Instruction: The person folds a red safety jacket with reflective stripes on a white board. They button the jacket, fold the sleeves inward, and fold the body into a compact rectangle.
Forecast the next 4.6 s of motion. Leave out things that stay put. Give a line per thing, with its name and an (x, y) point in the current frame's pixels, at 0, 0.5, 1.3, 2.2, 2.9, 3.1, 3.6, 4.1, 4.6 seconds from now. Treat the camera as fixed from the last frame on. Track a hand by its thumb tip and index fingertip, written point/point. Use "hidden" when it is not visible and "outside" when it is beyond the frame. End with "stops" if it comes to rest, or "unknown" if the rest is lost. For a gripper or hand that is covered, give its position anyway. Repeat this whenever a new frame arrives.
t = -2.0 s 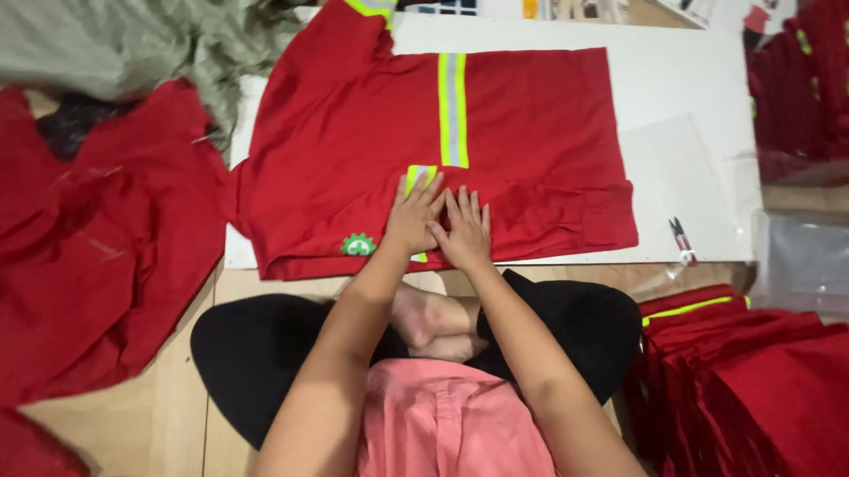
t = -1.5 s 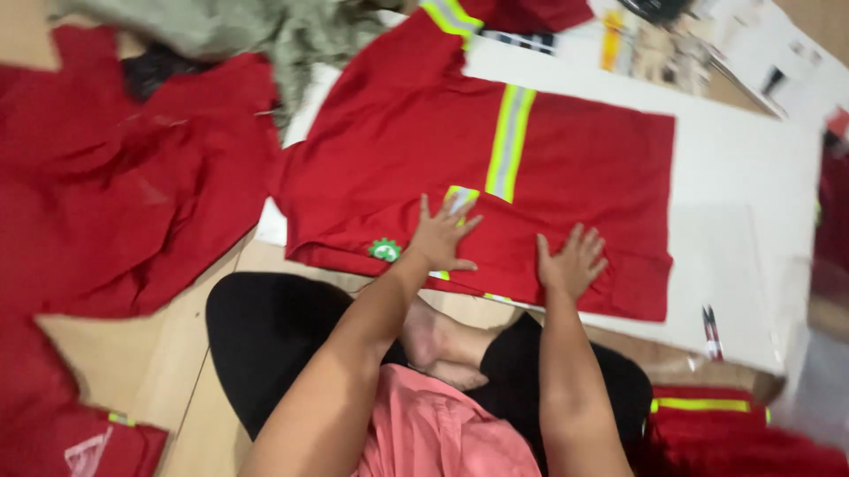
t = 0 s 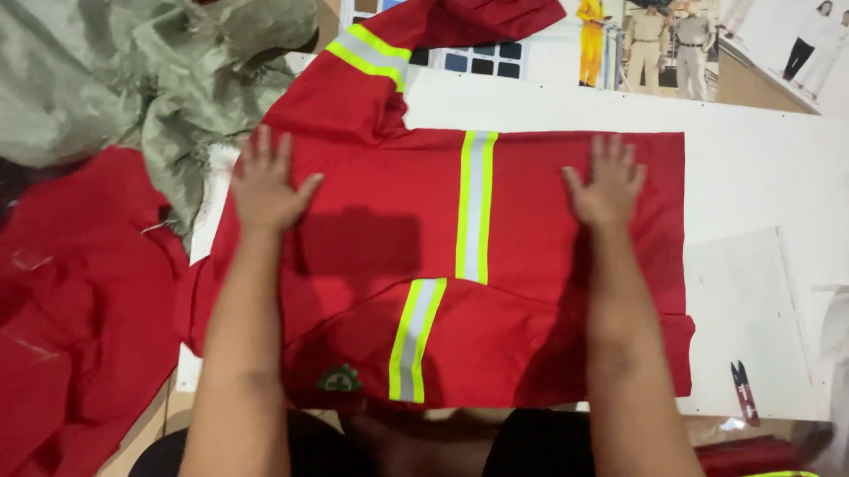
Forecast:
red safety jacket with reflective stripes: (444, 258) (458, 256) (459, 288) (459, 279) (450, 281) (447, 279) (436, 281) (427, 281) (435, 274)
left hand: (322, 178)/(288, 141) (297, 119)/(285, 101) (281, 267)/(275, 261) (263, 235)/(266, 226) (307, 227)/(288, 204) (231, 219)/(231, 211) (233, 183)/(235, 200) (222, 191)/(200, 191) (321, 317)/(320, 293)
right hand: (566, 169)/(597, 138) (620, 143)/(598, 115) (631, 243)/(639, 257) (615, 239)/(621, 230) (601, 220)/(641, 203) (601, 229)/(642, 212) (582, 231)/(623, 216) (569, 240)/(609, 210) (532, 322)/(552, 285)

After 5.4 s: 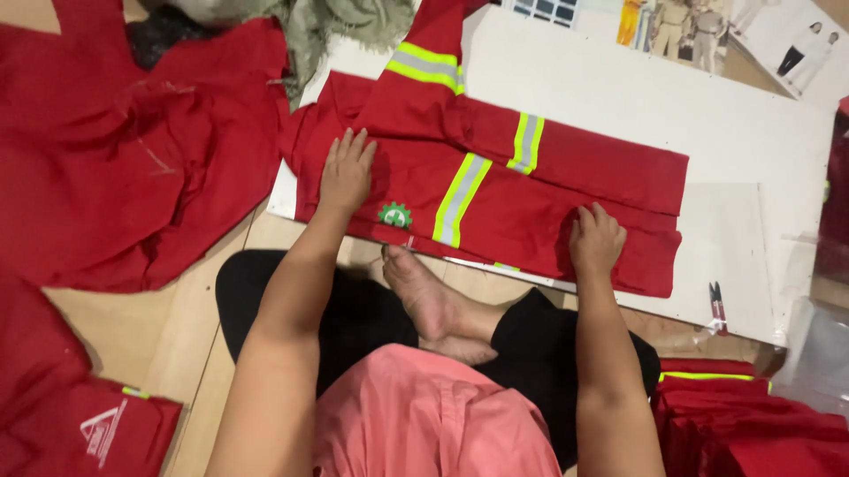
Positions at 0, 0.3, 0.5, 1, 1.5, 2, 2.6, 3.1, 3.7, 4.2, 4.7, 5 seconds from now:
red safety jacket with reflective stripes: (484, 172) (481, 190) (483, 193) (498, 187) (491, 181) (495, 167) (487, 160) (490, 161) (496, 168) (497, 173) (490, 176) (493, 163)
left hand: (366, 167)/(373, 144) (373, 153)/(394, 127) (371, 151)/(391, 129) (392, 185)/(382, 178) (384, 194)/(368, 165) (358, 170)/(345, 174) (339, 215)/(330, 176) (319, 175)/(327, 170) (328, 205)/(325, 193) (317, 218)/(314, 209) (315, 213)/(305, 203) (322, 211)/(315, 197)
right hand: (575, 223)/(579, 208) (569, 213)/(571, 200) (571, 212)/(573, 205) (648, 242)/(654, 233) (652, 267)/(670, 265) (674, 244)/(671, 210) (679, 231)/(678, 236) (703, 230)/(692, 243) (689, 238)/(682, 258) (689, 241)/(689, 254) (654, 242)/(667, 252) (619, 240)/(629, 255)

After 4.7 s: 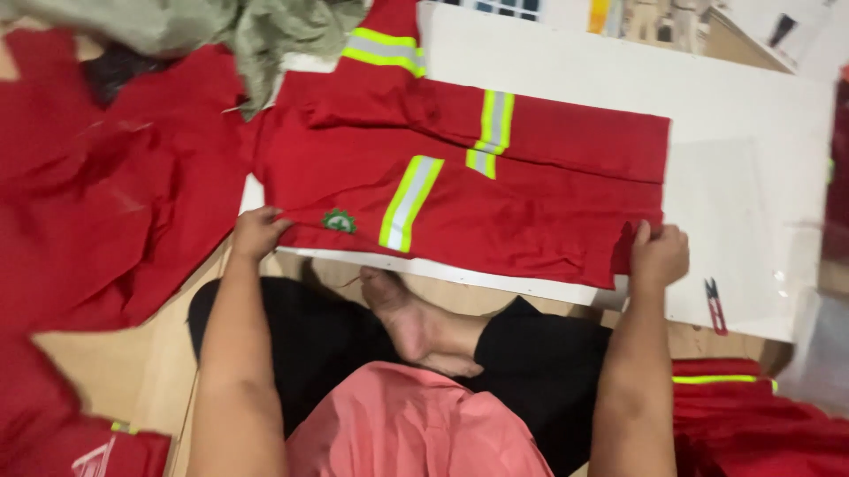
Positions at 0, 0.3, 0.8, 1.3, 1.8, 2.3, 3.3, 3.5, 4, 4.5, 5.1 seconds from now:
red safety jacket with reflective stripes: (458, 172) (458, 159) (451, 163) (438, 160) (433, 163) (453, 158) stops
left hand: (292, 223)/(282, 213) (296, 221)/(289, 207) (280, 229)/(284, 220) (393, 208)/(401, 190) (407, 207)/(410, 176) (430, 207)/(427, 172) (462, 131)/(468, 118) (460, 134)/(469, 116) (427, 134)/(439, 118) (347, 102)/(326, 74) (328, 92)/(336, 88)
right hand: (642, 226)/(656, 235) (603, 227)/(615, 241) (621, 205)/(616, 197) (444, 178)/(437, 174) (409, 187)/(402, 162) (535, 198)/(570, 178) (472, 122)/(476, 100) (499, 125)/(524, 101) (608, 140)/(650, 126) (527, 59)/(536, 41) (417, 245)/(420, 218)

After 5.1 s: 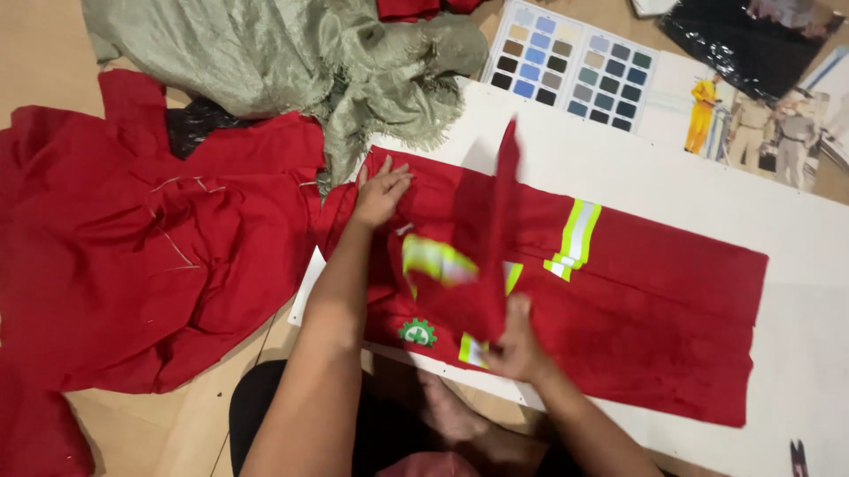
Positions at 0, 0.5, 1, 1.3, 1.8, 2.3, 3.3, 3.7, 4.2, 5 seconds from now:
red safety jacket with reflective stripes: (537, 281) (522, 275) (515, 277) (517, 285) (520, 275) (524, 281) (522, 287) (526, 288) (517, 269) (517, 271)
left hand: (407, 180)/(413, 175) (404, 197)/(414, 182) (408, 212)/(396, 175) (394, 206)/(389, 208) (394, 209)/(393, 210) (400, 211)/(400, 210) (419, 209)/(418, 215) (403, 218)/(388, 218) (389, 208)/(377, 214) (390, 237)/(394, 240)
right hand: (476, 348)/(484, 322) (463, 263)/(443, 235) (543, 379)/(549, 350) (585, 472)/(548, 451) (444, 252)/(440, 234) (412, 217)/(429, 210) (431, 216)/(424, 210) (439, 220)/(436, 204) (508, 236)/(507, 240) (491, 251)/(509, 246)

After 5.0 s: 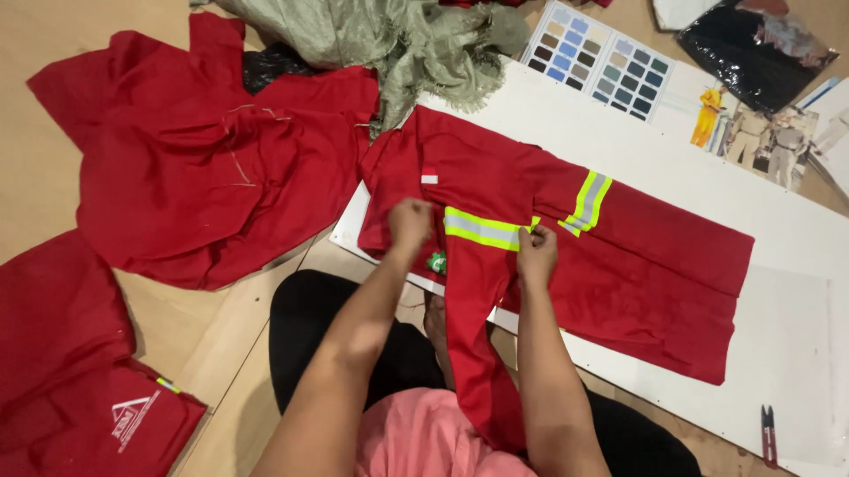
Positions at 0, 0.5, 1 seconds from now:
left hand: (426, 206)/(429, 210) (456, 213)/(448, 227) (455, 229)/(446, 226)
right hand: (519, 230)/(535, 229) (500, 243)/(511, 246) (508, 241)/(517, 244)

